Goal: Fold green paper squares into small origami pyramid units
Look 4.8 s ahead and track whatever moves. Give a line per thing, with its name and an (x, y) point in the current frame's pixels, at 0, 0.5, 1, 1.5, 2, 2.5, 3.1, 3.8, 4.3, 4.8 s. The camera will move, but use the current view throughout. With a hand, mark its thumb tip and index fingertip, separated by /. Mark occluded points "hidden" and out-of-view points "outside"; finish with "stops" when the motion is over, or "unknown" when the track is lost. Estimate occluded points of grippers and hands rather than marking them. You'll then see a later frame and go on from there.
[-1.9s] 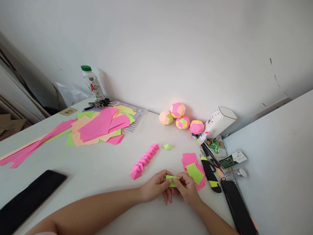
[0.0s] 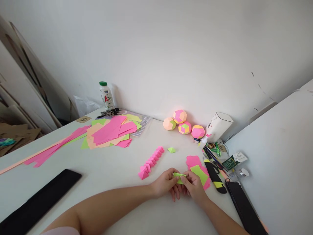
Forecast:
left hand: (182, 175)/(180, 178) (181, 174)/(179, 177) (183, 178)/(179, 178) (183, 180)/(179, 180) (185, 179)/(181, 184) (185, 179)/(181, 185) (183, 178)/(179, 184) (184, 178)/(181, 187) (184, 179)/(181, 185) (182, 176)/(179, 181)
right hand: (181, 176)/(182, 181) (181, 176)/(182, 181) (181, 176)/(183, 181) (183, 176)/(183, 181) (183, 176)/(183, 181) (183, 175)/(183, 179) (181, 182)/(184, 185) (184, 184)/(185, 185) (184, 183)/(186, 185) (187, 176)/(188, 180)

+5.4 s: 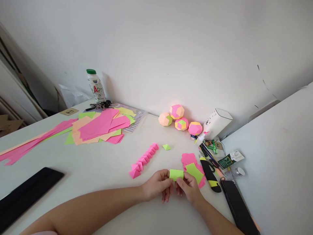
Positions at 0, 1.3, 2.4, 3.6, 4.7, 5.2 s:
green paper square: (176, 174) (175, 176) (174, 177) (174, 177) (169, 182) (168, 178)
left hand: (177, 179)/(171, 181) (173, 170)/(171, 177) (176, 179)/(174, 175) (178, 185)/(179, 181) (170, 178)/(169, 186) (168, 174)/(167, 183)
right hand: (177, 177)/(178, 183) (175, 178)/(176, 183) (179, 176)/(174, 177) (178, 177)/(173, 176) (176, 181)/(174, 173) (171, 190)/(167, 186)

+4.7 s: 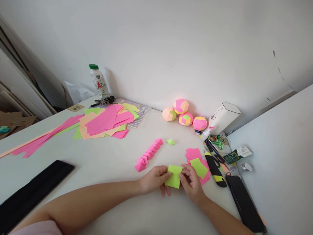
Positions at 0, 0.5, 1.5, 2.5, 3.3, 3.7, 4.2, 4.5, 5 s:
green paper square: (174, 176) (173, 173) (174, 170) (174, 174) (174, 176) (175, 183) (172, 171) (174, 178) (179, 174)
left hand: (175, 173)/(174, 180) (173, 169)/(172, 177) (176, 175)/(172, 180) (175, 175)/(171, 180) (177, 179)/(172, 183) (176, 187)/(172, 189) (175, 178)/(171, 180) (177, 183)/(171, 184) (175, 176)/(170, 176)
right hand: (181, 175)/(179, 168) (176, 184)/(173, 180) (176, 176)/(177, 179) (177, 176)/(177, 176) (175, 181)/(177, 184) (178, 188)/(180, 189) (182, 178)/(183, 179) (175, 181)/(176, 183) (178, 178)/(178, 180)

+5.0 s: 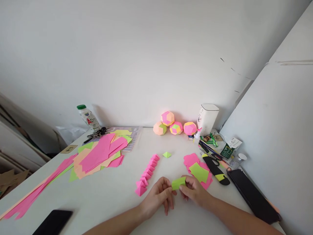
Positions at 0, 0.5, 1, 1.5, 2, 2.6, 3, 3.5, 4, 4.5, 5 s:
green paper square: (179, 183) (176, 186) (174, 184) (177, 189) (178, 191) (177, 193) (175, 189) (172, 189) (172, 188) (175, 185) (174, 184)
left hand: (174, 187)/(170, 189) (171, 181)/(169, 188) (171, 181)/(170, 190) (178, 196)/(174, 197) (179, 203)/(173, 196) (171, 184)/(171, 191) (175, 189)/(176, 193) (172, 182)/(170, 190) (169, 178)/(171, 189) (174, 188)/(175, 191) (176, 191)/(175, 191)
right hand: (179, 188)/(180, 190) (178, 190)/(179, 193) (178, 186)/(182, 199) (176, 188)/(181, 194) (177, 182)/(183, 194) (173, 189)/(184, 197) (176, 182)/(184, 196) (178, 198)/(177, 190) (175, 201)/(173, 189) (175, 188)/(179, 192) (175, 186)/(180, 190)

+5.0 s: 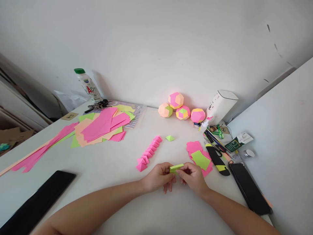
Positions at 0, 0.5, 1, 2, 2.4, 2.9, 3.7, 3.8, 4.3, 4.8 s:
green paper square: (177, 168) (175, 167) (176, 166) (176, 170) (174, 167) (176, 169) (175, 173) (175, 172) (174, 170) (173, 175)
left hand: (179, 175)/(176, 174) (177, 171)/(175, 171) (178, 171)/(175, 175) (176, 176)/(173, 175) (175, 174)/(173, 174) (172, 176)/(173, 175) (177, 169)/(172, 171) (177, 169)/(172, 171) (177, 171)/(175, 174) (176, 177)/(174, 181)
right hand: (177, 170)/(181, 174) (178, 167)/(180, 165) (177, 168)/(179, 173) (181, 175)/(182, 176) (181, 175)/(180, 172) (181, 173)/(179, 177) (181, 175)/(180, 176) (181, 175)/(178, 175) (179, 172)/(178, 175) (178, 177)/(179, 179)

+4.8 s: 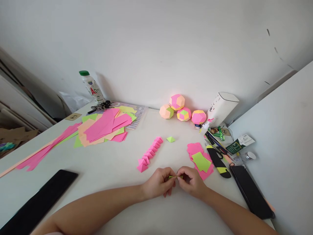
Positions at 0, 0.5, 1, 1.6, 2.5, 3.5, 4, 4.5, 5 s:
green paper square: (173, 176) (175, 175) (180, 174) (177, 174) (176, 171) (177, 174) (178, 174) (178, 176) (175, 176)
left hand: (177, 178)/(174, 183) (176, 173)/(171, 177) (174, 169)/(170, 173) (179, 176)/(173, 178) (177, 173)/(169, 174) (172, 178)/(178, 173) (172, 177)/(175, 180) (173, 181)/(177, 181) (173, 175)/(174, 173)
right hand: (179, 179)/(179, 181) (182, 174)/(181, 175) (182, 171)/(185, 179) (179, 179)/(183, 182) (180, 173)/(178, 171) (178, 176)/(177, 171) (179, 176)/(181, 176) (178, 178)/(183, 175) (178, 175)/(179, 176)

